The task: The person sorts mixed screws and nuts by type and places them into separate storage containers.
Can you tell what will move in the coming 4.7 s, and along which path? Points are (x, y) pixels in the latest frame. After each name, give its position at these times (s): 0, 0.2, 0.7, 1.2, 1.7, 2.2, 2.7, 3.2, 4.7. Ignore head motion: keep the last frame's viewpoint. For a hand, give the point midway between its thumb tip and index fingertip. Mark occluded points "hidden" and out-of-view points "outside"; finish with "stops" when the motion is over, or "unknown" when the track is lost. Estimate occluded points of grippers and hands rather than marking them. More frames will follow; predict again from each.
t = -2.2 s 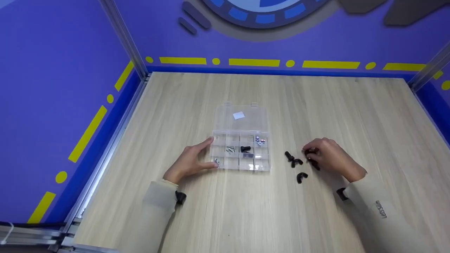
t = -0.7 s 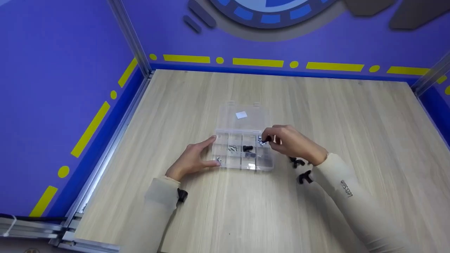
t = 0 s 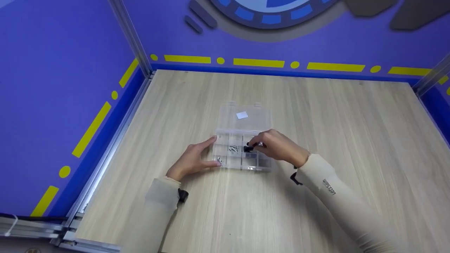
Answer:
black bolt: (292, 158) (292, 158) (292, 158) (292, 158) (292, 158) (292, 158) (292, 158) (291, 154) (291, 146)
right hand: (254, 149) (253, 151) (252, 152) (254, 152) (259, 152) (258, 148) (281, 143) (290, 158) (290, 152)

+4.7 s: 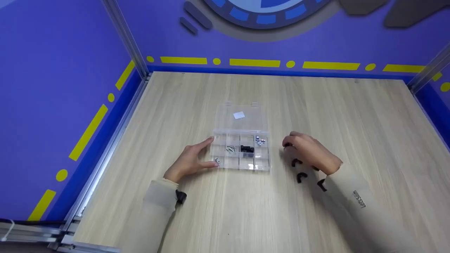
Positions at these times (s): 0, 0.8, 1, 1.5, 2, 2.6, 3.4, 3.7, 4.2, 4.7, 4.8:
black bolt: (288, 145) (265, 143) (262, 143) (252, 145) (245, 148) (246, 149) (247, 148) (247, 148) hidden hidden hidden
right hand: (287, 151) (264, 149) (261, 149) (253, 150) (248, 155) (249, 154) (257, 149) (268, 146) (288, 151) (301, 159) (304, 160)

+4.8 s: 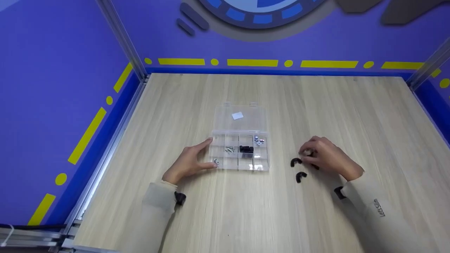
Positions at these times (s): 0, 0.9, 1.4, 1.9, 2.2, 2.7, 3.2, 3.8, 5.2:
black wing nut: (314, 166) (314, 153) (307, 146) (296, 144) (284, 148) (273, 150) (261, 158) (258, 162) (258, 162)
right hand: (303, 159) (311, 159) (304, 150) (293, 151) (287, 150) (276, 153) (264, 162) (261, 168) (263, 163)

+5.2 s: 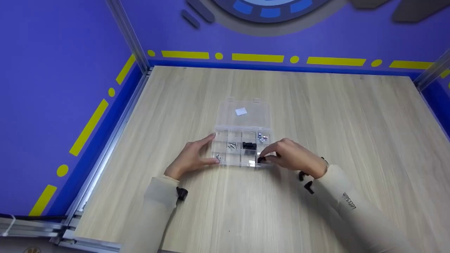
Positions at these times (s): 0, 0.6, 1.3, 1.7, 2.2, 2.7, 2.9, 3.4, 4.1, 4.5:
black wing nut: hidden hidden hidden (326, 161) (328, 161) (333, 153) (334, 152) (304, 145) (278, 145) (270, 154)
right hand: (266, 160) (290, 149) (317, 160) (322, 164) (325, 165) (326, 158) (324, 156) (309, 149) (281, 149) (271, 156)

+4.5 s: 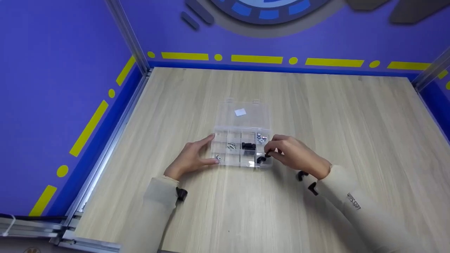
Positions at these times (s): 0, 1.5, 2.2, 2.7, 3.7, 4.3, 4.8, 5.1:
black wing nut: (297, 160) (297, 160) (297, 160) (297, 160) (296, 160) (282, 154) (268, 157) (263, 159)
right hand: (270, 156) (266, 163) (275, 157) (295, 159) (301, 162) (287, 159) (271, 161) (266, 163)

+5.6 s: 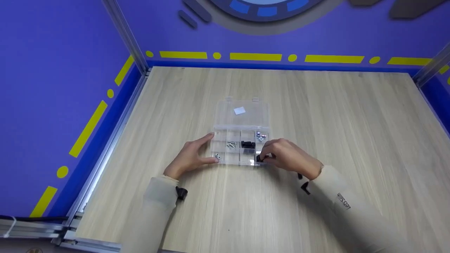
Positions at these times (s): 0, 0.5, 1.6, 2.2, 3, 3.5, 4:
black wing nut: (300, 176) (300, 176) (300, 176) (300, 176) (299, 172) (295, 167) (277, 157)
right hand: (265, 163) (264, 163) (268, 159) (291, 164) (303, 174) (302, 171) (284, 163)

